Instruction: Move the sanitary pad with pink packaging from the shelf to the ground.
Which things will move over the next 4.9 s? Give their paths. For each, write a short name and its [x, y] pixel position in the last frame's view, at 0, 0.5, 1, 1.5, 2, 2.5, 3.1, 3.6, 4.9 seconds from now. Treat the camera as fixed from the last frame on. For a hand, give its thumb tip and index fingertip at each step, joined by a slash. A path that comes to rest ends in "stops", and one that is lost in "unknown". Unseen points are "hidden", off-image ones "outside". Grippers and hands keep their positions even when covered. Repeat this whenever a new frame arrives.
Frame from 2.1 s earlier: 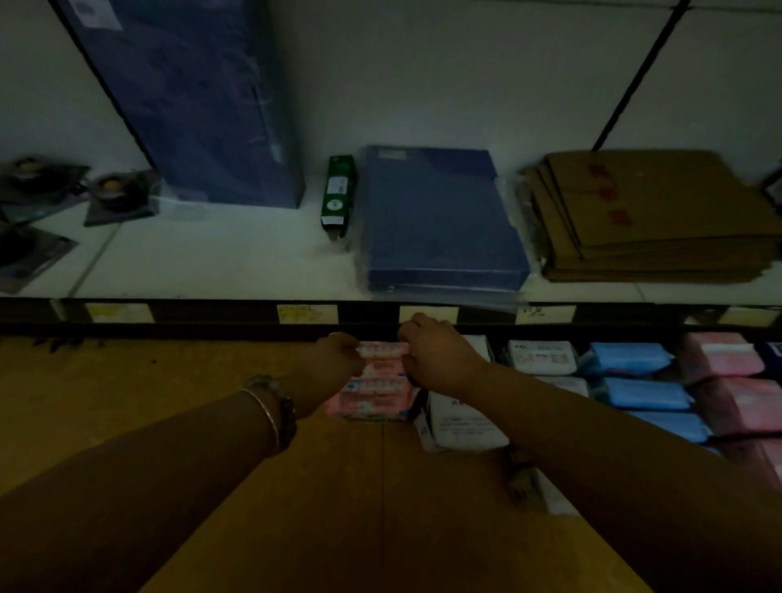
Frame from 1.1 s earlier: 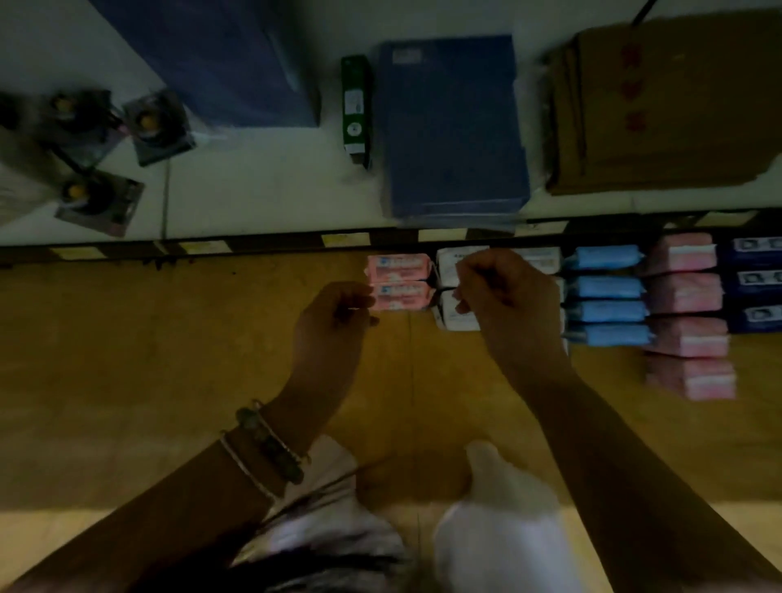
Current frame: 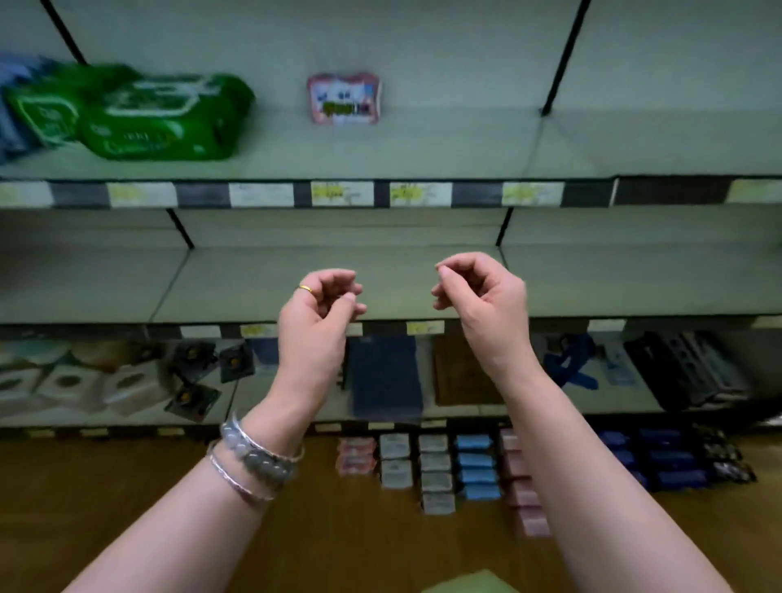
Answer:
pink sanitary pad pack: [343, 99] [343, 99] [343, 99] [339, 98] [332, 104] [318, 60] [295, 39] [403, 99] [267, 282]
left hand: [349, 294]/[355, 279] [312, 149]/[319, 129] [259, 71]/[261, 59] [253, 27]/[256, 13] [281, 61]/[284, 52] [281, 66]/[257, 51] [253, 22]/[261, 18] [351, 89]/[360, 87] [206, 296]/[230, 286]
right hand: [439, 271]/[436, 275] [408, 125]/[405, 124] [333, 47]/[330, 52] [330, 88]/[341, 61] [335, 103]/[335, 84] [312, 46]/[321, 43] outside [450, 40]/[435, 59] [288, 268]/[292, 259]

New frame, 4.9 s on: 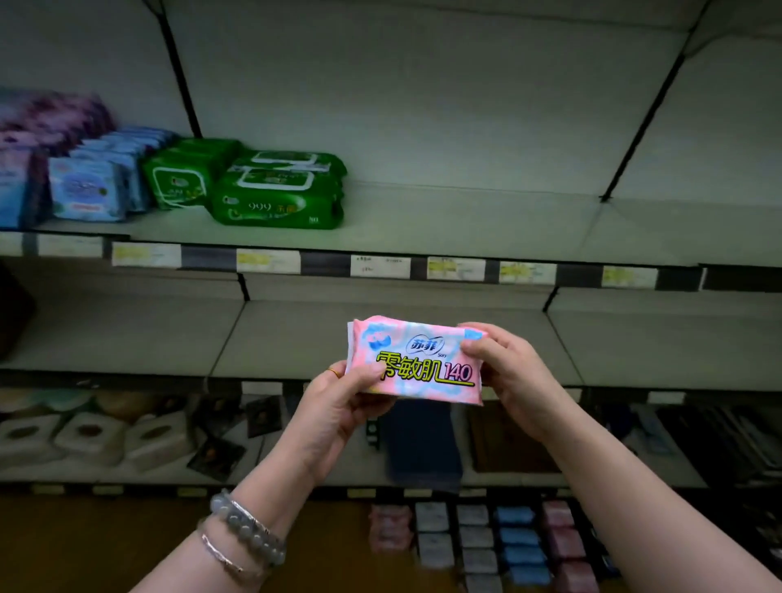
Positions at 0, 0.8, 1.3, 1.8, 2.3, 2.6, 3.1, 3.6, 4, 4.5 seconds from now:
pink sanitary pad pack: [415, 359] [423, 506] [396, 567] [386, 568] [386, 565] [392, 565] [394, 574] [395, 573] [394, 572] [399, 560]
pink sanitary pad pack: [391, 539] [391, 539] [391, 539] [391, 539] [391, 539] [388, 541] [387, 542] [386, 547] [395, 540] [405, 515]
left hand: [385, 377]/[388, 364] [412, 518]/[392, 472] [387, 577]/[380, 547] [375, 574]/[370, 545] [376, 572]/[367, 545] [379, 578]/[369, 544] [377, 573]/[376, 545] [378, 583]/[376, 548] [383, 580]/[382, 553] [387, 571]/[386, 543]
right hand: [460, 352]/[447, 339] [437, 512]/[439, 487] [404, 577]/[401, 544] outside/[403, 570] outside/[405, 569] [404, 549]/[407, 543] [395, 554]/[397, 527] [392, 556]/[394, 528] [404, 549]/[402, 527] [416, 524]/[414, 510]

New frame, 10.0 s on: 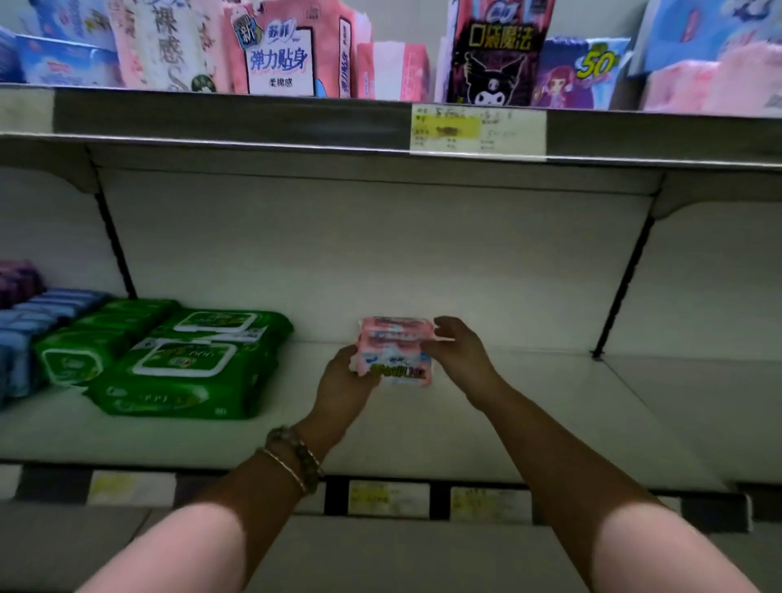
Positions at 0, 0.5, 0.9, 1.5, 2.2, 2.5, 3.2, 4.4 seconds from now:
left hand: [378, 379]/[359, 353] [365, 472]/[363, 436] outside outside outside outside outside outside
right hand: [424, 347]/[431, 325] [434, 425]/[426, 407] [379, 588]/[372, 557] outside outside outside outside outside

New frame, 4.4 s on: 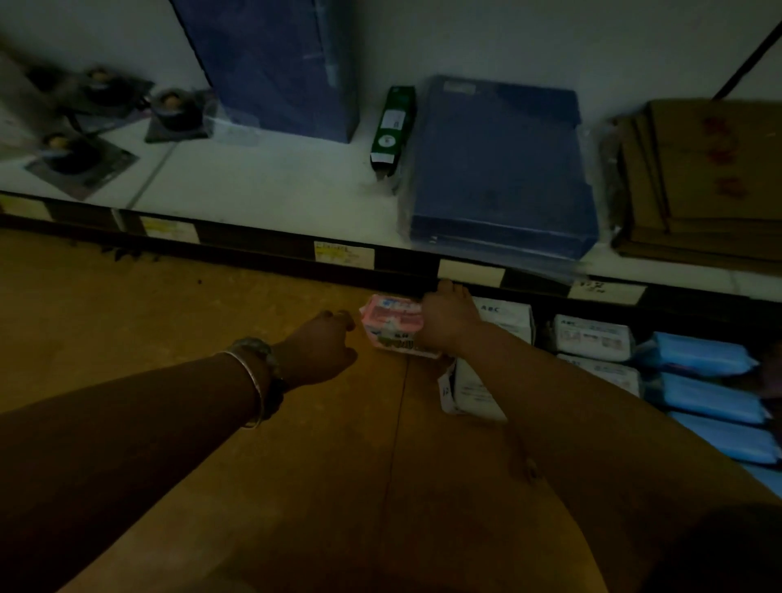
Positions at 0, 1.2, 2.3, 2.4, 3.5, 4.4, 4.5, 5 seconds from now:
pink sanitary pad pack: [397, 324] [451, 215] hidden hidden hidden hidden hidden hidden
left hand: [355, 347]/[351, 315] [412, 222]/[422, 223] unknown
right hand: [409, 333]/[423, 303] [493, 182]/[482, 186] unknown

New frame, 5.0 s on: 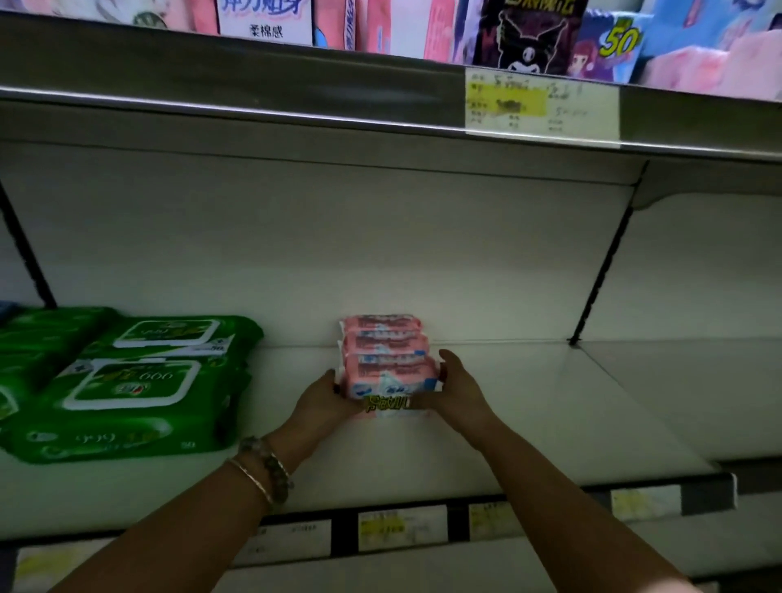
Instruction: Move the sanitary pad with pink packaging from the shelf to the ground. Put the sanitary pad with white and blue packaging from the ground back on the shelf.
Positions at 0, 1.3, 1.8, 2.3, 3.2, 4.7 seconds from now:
left hand: [369, 402]/[343, 377] outside outside outside outside outside
right hand: [412, 395]/[437, 356] outside outside outside outside outside

